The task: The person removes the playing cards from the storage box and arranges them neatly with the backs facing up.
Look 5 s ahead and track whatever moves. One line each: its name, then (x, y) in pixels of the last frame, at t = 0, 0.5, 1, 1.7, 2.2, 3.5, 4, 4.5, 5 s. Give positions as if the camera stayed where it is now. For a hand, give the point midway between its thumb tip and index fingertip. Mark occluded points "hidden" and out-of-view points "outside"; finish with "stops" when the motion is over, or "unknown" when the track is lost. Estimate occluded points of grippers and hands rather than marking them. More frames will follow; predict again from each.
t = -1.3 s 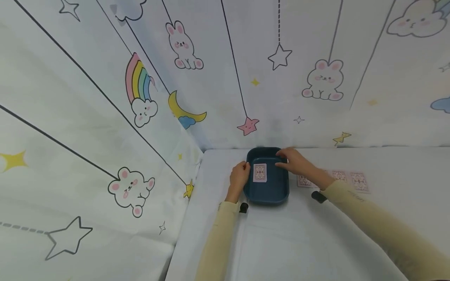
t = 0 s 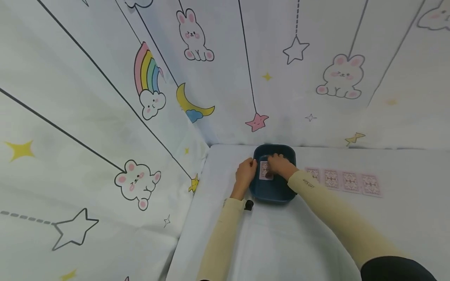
red-backed playing card: (266, 170) (266, 170) (267, 167) (270, 168) (275, 166) (301, 167) (309, 169) (317, 170) (327, 171)
right hand: (271, 168) (272, 167) (277, 156) (278, 160) (283, 158) (309, 160) (317, 161) (325, 162) (336, 163)

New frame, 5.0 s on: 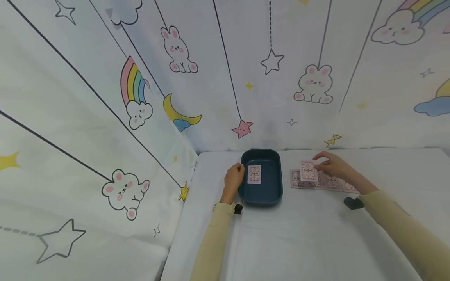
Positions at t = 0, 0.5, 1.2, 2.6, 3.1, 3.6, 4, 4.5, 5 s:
red-backed playing card: (309, 172) (319, 174) (335, 174) (368, 181) stops
right hand: (317, 163) (327, 165) (345, 166) (378, 173) unknown

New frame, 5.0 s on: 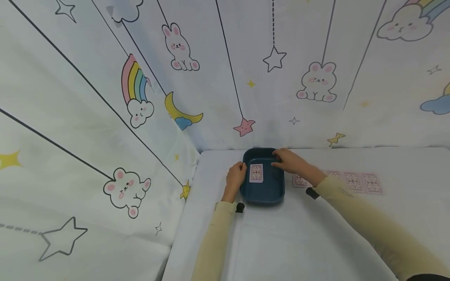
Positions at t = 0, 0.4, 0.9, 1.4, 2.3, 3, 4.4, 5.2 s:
red-backed playing card: (257, 173) (257, 173) (255, 173) (255, 172) (255, 171) (257, 168) (281, 164) (296, 167)
right hand: (275, 160) (261, 163) (257, 168) (259, 169) (259, 167) (264, 160) (287, 157) (304, 159)

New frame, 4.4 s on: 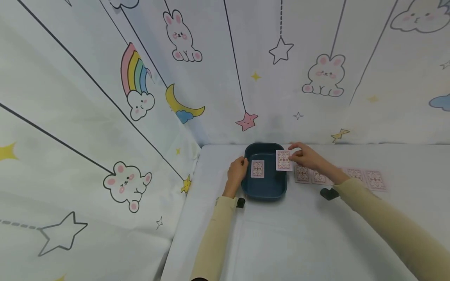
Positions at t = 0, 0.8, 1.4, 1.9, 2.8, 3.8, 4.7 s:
red-backed playing card: (284, 160) (300, 163) (311, 164) (320, 165) (336, 168) (357, 172) (382, 177)
right hand: (291, 153) (307, 156) (318, 156) (326, 157) (342, 159) (367, 164) (395, 170)

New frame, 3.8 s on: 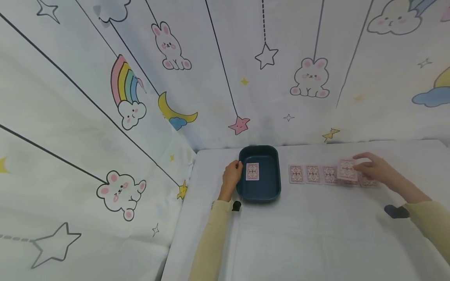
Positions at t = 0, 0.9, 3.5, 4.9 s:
red-backed playing card: (347, 170) (372, 174) hidden (386, 178)
right hand: (357, 162) (384, 166) unknown

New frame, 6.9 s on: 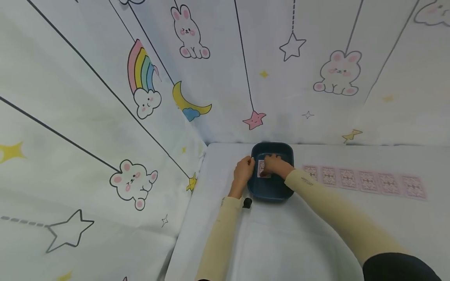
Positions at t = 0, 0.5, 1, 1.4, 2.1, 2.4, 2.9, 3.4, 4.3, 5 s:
red-backed playing card: (264, 169) (264, 169) (264, 169) (263, 169) (264, 169) (264, 170) (265, 171) (266, 166) (266, 168) (286, 165)
right hand: (266, 166) (265, 166) (265, 166) (264, 164) (265, 164) (265, 165) (266, 166) (266, 159) (268, 159) (290, 156)

